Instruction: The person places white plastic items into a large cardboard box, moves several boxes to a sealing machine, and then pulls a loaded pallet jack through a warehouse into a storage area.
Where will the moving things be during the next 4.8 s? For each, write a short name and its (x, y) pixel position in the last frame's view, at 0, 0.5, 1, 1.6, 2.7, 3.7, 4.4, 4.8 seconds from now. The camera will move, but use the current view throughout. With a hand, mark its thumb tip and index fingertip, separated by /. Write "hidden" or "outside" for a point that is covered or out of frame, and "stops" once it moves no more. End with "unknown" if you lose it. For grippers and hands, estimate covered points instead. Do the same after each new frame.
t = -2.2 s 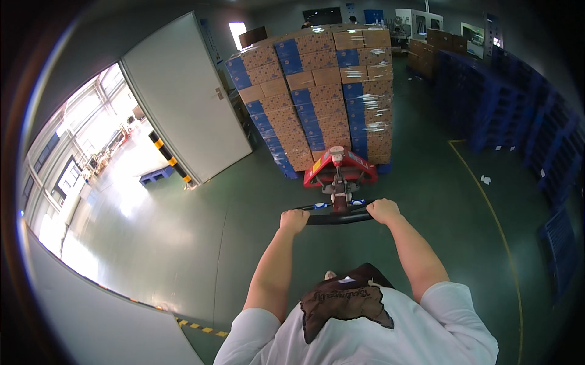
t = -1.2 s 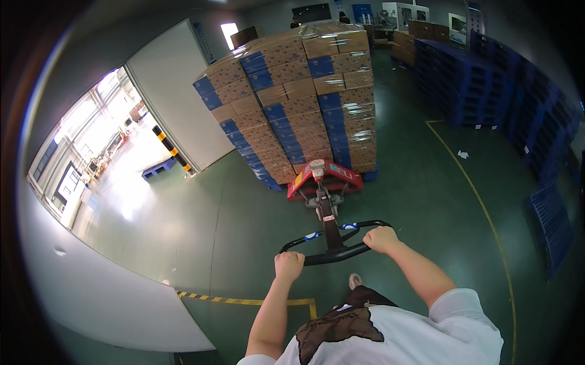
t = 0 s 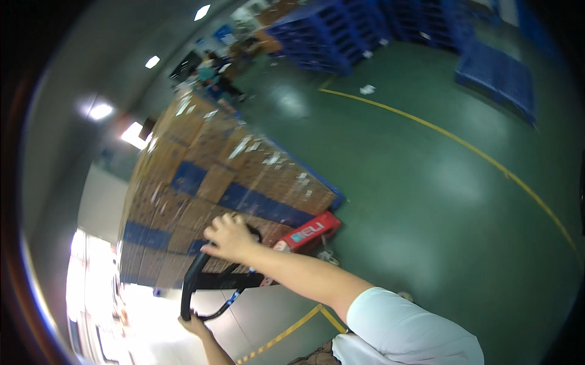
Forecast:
red pallet jack with black handle: (291, 248) (229, 256) (202, 253) (206, 247) (198, 244) (261, 259) (270, 229) (277, 224)
shrink-wrapped pallet of cardboard boxes: (215, 196) (176, 195) (172, 222) (185, 223) (170, 202) (205, 212) (213, 192) (210, 206)
left hand: (189, 311)/(186, 313) (190, 297)/(192, 306) (200, 288)/(192, 289) (192, 278)/(184, 276) (193, 235)/(185, 234) (195, 196)/(185, 193) (217, 167)/(210, 161) (228, 159)/(221, 152)
right hand: (206, 250)/(214, 237) (220, 234)/(225, 208) (238, 194)/(237, 173) (252, 179)/(256, 177) (240, 263)/(234, 261) (262, 170)/(263, 157) (309, 105)/(317, 95) (335, 99)/(336, 89)

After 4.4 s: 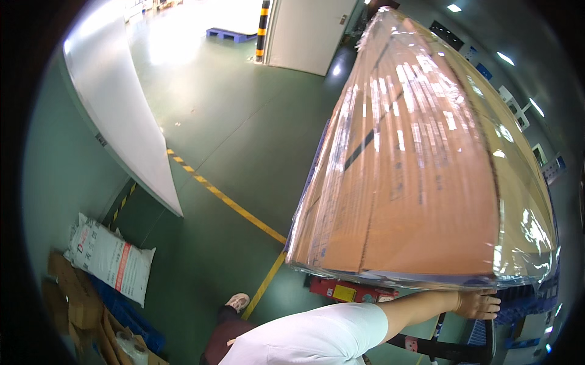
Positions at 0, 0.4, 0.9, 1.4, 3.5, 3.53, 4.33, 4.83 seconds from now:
red pallet jack with black handle: (384, 301) (394, 324) (429, 341) (430, 348) (457, 337) (458, 336) (474, 318) (470, 317)
shrink-wrapped pallet of cardboard boxes: (425, 178) (411, 188) (461, 247) (453, 269) (478, 290) (479, 288) (501, 280) (499, 285)
left hand: (482, 313)/(492, 313) (481, 300)/(492, 302) (475, 288)/(490, 294) (472, 292)/(487, 301) (464, 296)/(478, 298) (464, 298)/(474, 299) (457, 333)/(457, 337) (455, 334)/(455, 342)
right hand: outside outside (476, 360)/(482, 362) (479, 355)/(482, 357) (499, 303)/(504, 301) (499, 300)/(505, 298) (500, 260)/(505, 260) (496, 264)/(505, 262)

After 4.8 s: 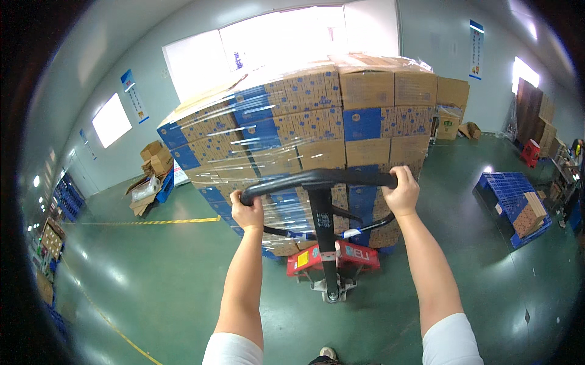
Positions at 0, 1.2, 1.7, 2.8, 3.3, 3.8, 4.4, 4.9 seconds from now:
red pallet jack with black handle: (329, 256) (323, 262) (318, 269) (326, 276) (324, 286) (333, 275) (317, 277) (328, 273)
shrink-wrapped pallet of cardboard boxes: (306, 151) (305, 154) (312, 159) (322, 161) (326, 171) (340, 164) (310, 157) (319, 145)
left hand: (254, 195)/(242, 192) (252, 199)/(241, 195) (249, 191)/(242, 190) (240, 203)/(231, 203) (240, 207)/(231, 205) (235, 202)/(229, 202) (243, 202)/(236, 203) (241, 201)/(233, 204)
right hand: (386, 184)/(393, 173) (387, 198)/(394, 191) (379, 220)/(387, 213) (378, 219)/(389, 214) (379, 223)/(390, 219) (375, 218)/(385, 212) (384, 221)/(391, 218) (380, 217)/(387, 212)

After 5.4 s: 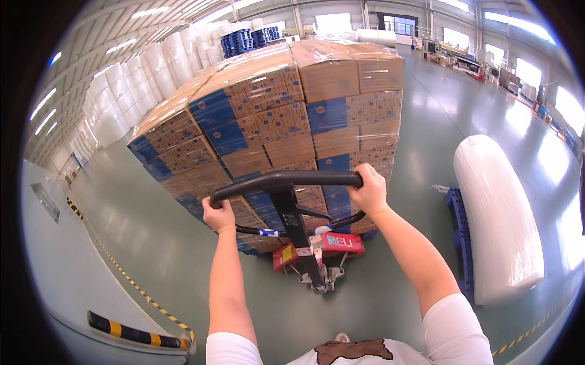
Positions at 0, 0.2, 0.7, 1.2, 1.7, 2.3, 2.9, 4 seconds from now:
red pallet jack with black handle: (305, 249) (303, 248) (306, 247) (304, 247) (296, 245) (300, 244) (312, 237) (311, 237)
shrink-wrapped pallet of cardboard boxes: (282, 141) (276, 141) (275, 141) (267, 143) (249, 153) (256, 147) (282, 132) (279, 129)
right hand: (350, 179)/(356, 172) (355, 173)/(359, 169) (353, 168)/(358, 167) (358, 162)/(363, 160) (359, 158)/(364, 154) (357, 161)/(361, 157) (345, 167)/(349, 164) (346, 166)/(351, 163)

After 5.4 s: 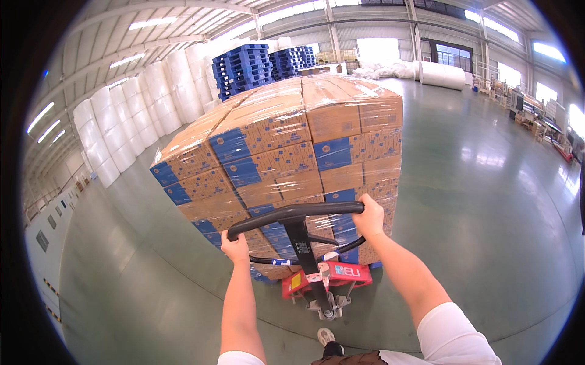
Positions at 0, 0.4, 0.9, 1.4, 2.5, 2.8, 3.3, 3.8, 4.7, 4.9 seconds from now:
red pallet jack with black handle: (315, 276) (313, 276) (314, 276) (314, 278) (310, 281) (304, 277) (296, 269) (288, 270) (269, 271) (267, 270)
shrink-wrapped pallet of cardboard boxes: (292, 175) (288, 175) (289, 175) (285, 177) (279, 179) (281, 178) (282, 173) (277, 173) (266, 178) (264, 179)
left hand: (238, 230)/(234, 234) (242, 230)/(238, 234) (240, 232)/(236, 233) (246, 233)/(242, 233) (245, 244)/(241, 246) (237, 235)/(234, 236) (237, 226)/(236, 227) (236, 227)/(236, 229) (233, 222)/(233, 222) (234, 222)/(234, 221)
right hand: (356, 207)/(360, 205) (360, 206)/(363, 203) (356, 206)/(359, 204) (360, 203)/(364, 200) (360, 202)/(363, 197) (348, 199)/(352, 196) (337, 203)/(340, 199) (336, 206)/(340, 204) (320, 225)/(323, 223) (319, 227)/(322, 225)

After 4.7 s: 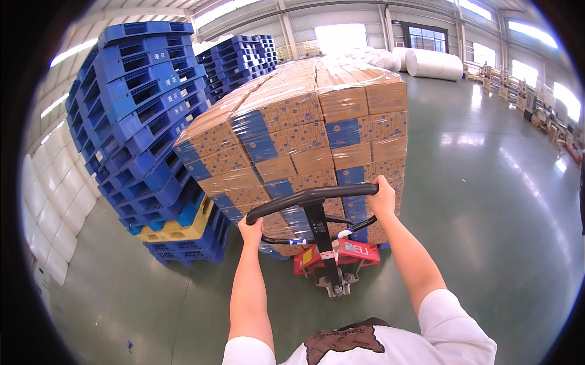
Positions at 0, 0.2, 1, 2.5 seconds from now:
red pallet jack with black handle: (329, 255) (326, 256) (298, 246) (276, 257)
shrink-wrapped pallet of cardboard boxes: (303, 155) (300, 157) (283, 153) (271, 161)
right hand: (373, 190)/(378, 186) (372, 192)/(377, 188) (363, 195)/(365, 191) (350, 232)/(353, 228)

